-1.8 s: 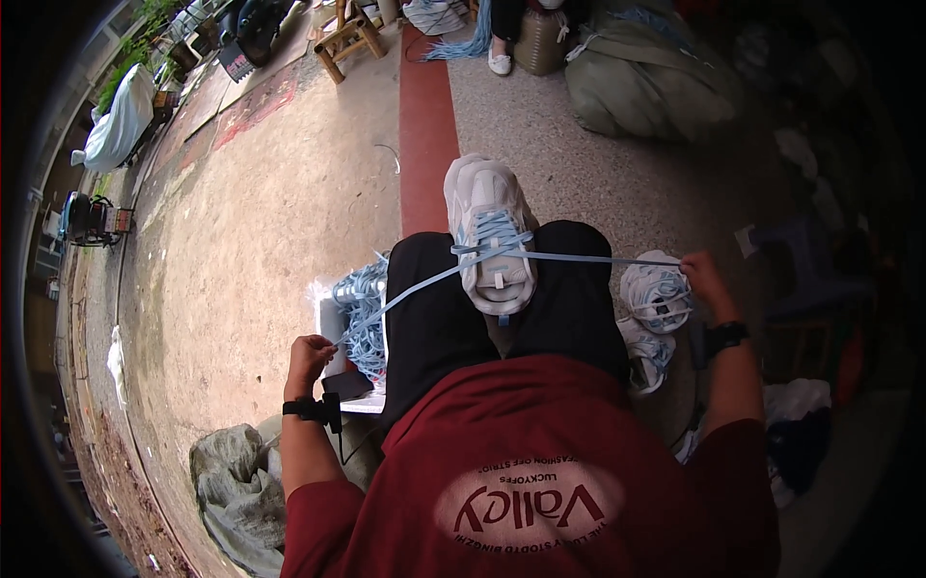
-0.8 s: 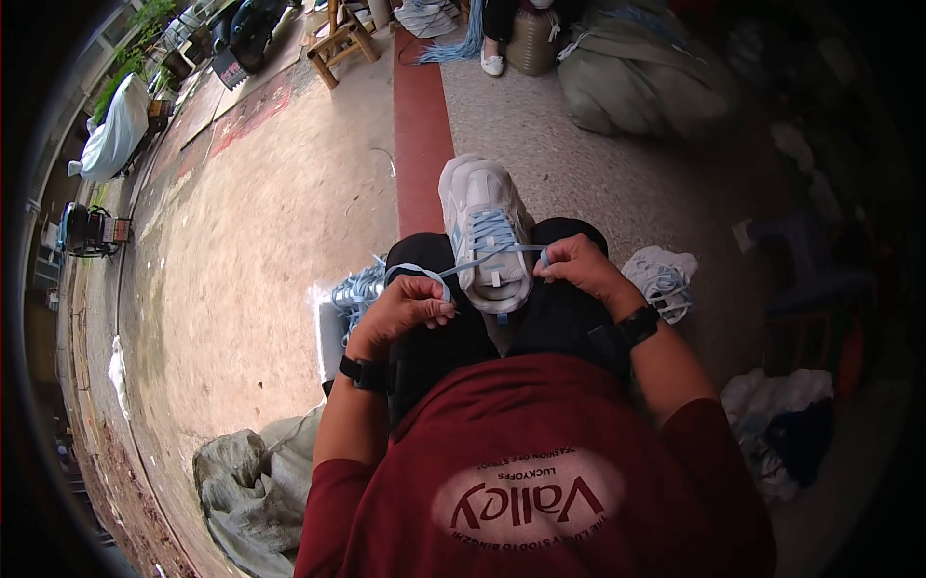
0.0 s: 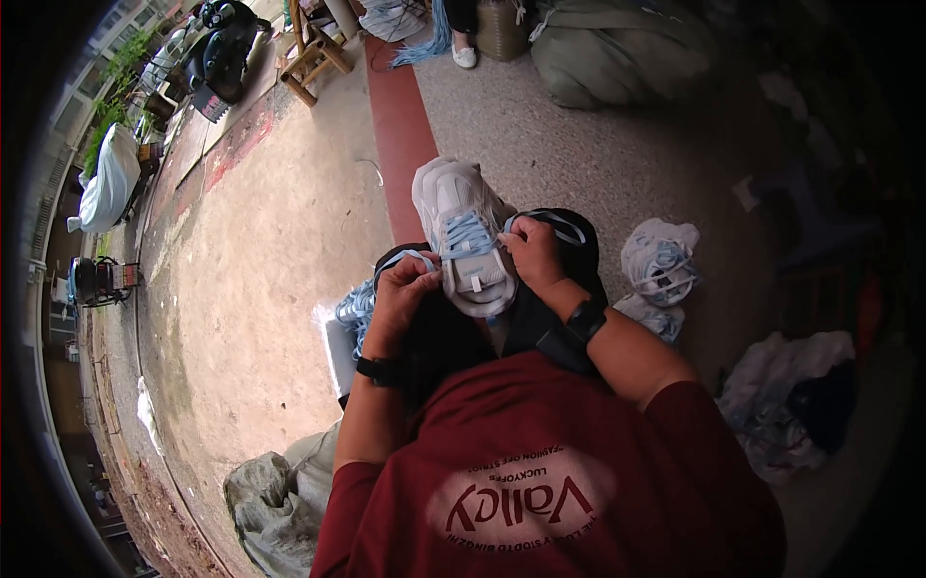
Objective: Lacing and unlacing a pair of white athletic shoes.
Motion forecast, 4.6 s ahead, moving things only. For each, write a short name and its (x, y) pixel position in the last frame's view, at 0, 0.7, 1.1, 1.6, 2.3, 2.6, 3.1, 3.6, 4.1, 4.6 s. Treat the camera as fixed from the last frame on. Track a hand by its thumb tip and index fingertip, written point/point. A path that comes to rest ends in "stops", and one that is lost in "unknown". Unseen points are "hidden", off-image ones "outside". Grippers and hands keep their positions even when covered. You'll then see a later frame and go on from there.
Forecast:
left hand: (437, 275)/(430, 282) (460, 286)/(455, 293) (486, 258)/(482, 258) (456, 278)/(454, 274) (430, 253)/(432, 258) (432, 256)/(434, 253) (447, 258)/(445, 254) (456, 262)/(448, 262) stops
right hand: (499, 235)/(511, 241) (496, 239)/(509, 243) (501, 254)/(506, 249) (505, 251)/(513, 252) outside/(326, 533) outside/(414, 546) (482, 276)/(483, 279) (473, 269)/(461, 269) (458, 260)/(462, 258) (461, 267)/(466, 265)

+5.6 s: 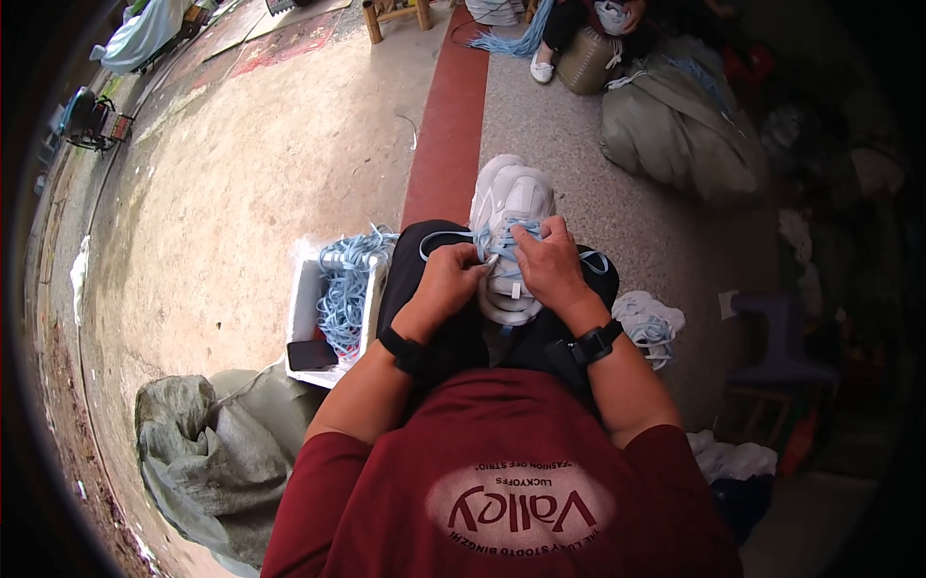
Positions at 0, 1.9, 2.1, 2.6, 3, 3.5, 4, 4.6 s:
light blue shoelace: (509, 240) (526, 249) (515, 252) (513, 252) (520, 248) (517, 239) (513, 240) (516, 248)
left hand: (485, 267)/(487, 262) (438, 270)/(432, 270) (351, 279)/(343, 276) (347, 294)/(345, 293) (523, 311)/(515, 315) (522, 286)/(513, 288) (518, 279)/(517, 269) (448, 302)/(445, 301)
right hand: (522, 252)/(517, 233) (636, 295)/(635, 308) (646, 309)/(648, 310) (665, 303)/(665, 306) (547, 271)/(551, 278) (535, 264)/(540, 274) (531, 278)/(539, 280) (543, 279)/(548, 284)

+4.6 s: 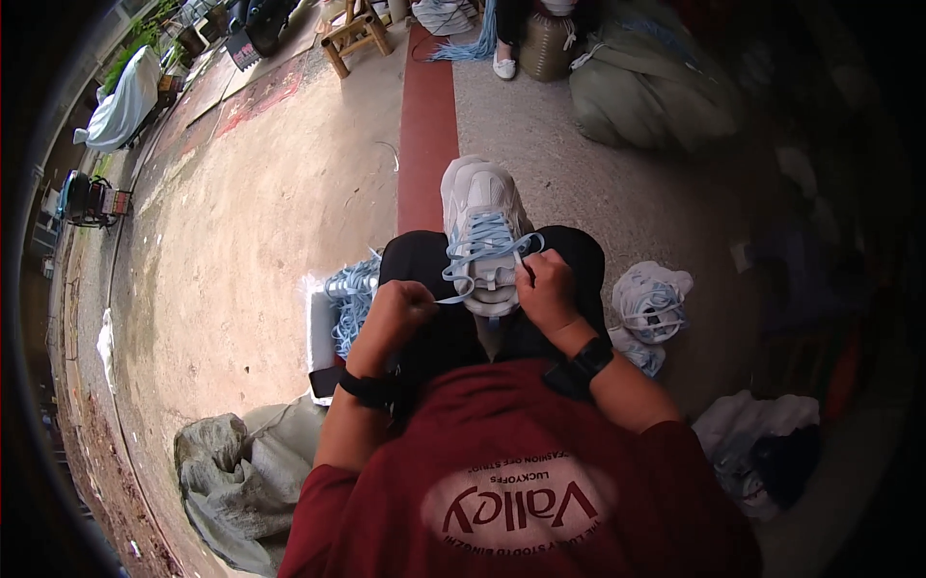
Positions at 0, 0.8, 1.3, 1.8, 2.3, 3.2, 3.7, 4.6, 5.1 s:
light blue shoelace: (486, 243) (483, 239) (491, 238) (493, 236) (493, 237) (560, 180) (549, 178) (622, 187) (620, 187)
stack of white shoe uppers with blue stripes: (486, 238) (492, 234) (491, 233) (492, 231) (491, 233) (539, 214) (530, 207) (573, 206) (591, 214)
stack of white shoe uppers with blue laces: hidden hidden hidden hidden hidden (472, 226) (468, 214) (477, 217) (491, 218)
left hand: (433, 307)/(431, 306) (390, 246)/(388, 245) (461, 261)/(455, 256) (466, 260)/(461, 258) (469, 276)/(456, 247) (444, 253)/(445, 253) (493, 279)/(496, 264) (469, 251)/(466, 229) (476, 254)/(481, 234)
right hand: (518, 267)/(524, 271) (476, 283)/(480, 274) (481, 280)/(481, 272) (484, 274)/(478, 269) (486, 281)/(484, 277) (547, 260)/(553, 243) (533, 271)/(542, 253) (601, 245)/(607, 209) (625, 251)/(632, 222)

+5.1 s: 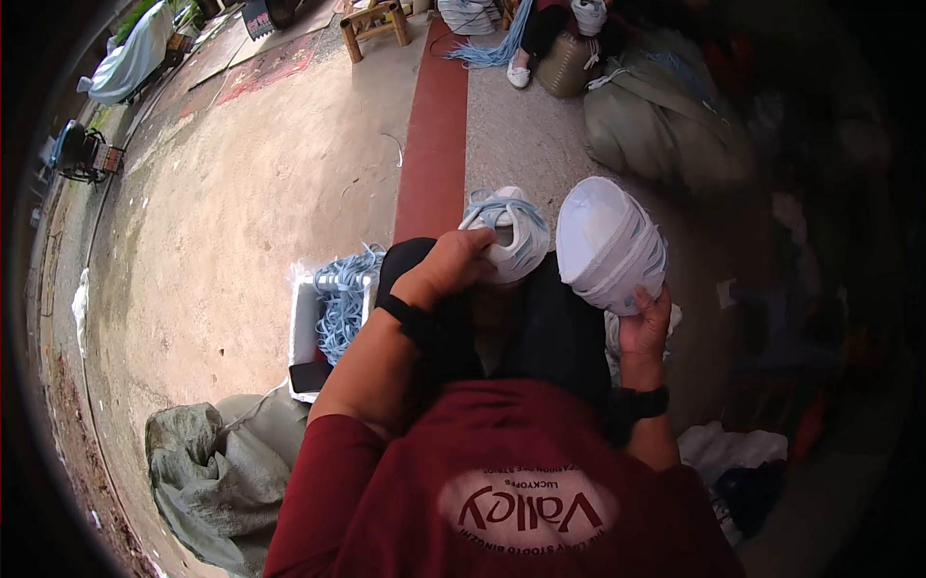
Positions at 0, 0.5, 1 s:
light blue shoelace: (643, 227) (642, 227) (502, 208)
stack of white shoe uppers with blue stripes: (609, 247) (602, 240) (501, 226)
left hand: (487, 270)/(496, 250) (477, 263)/(490, 257) (430, 233)/(432, 223)
right hand: (638, 289)/(645, 259) (607, 279)/(616, 247) (465, 278)/(464, 263)

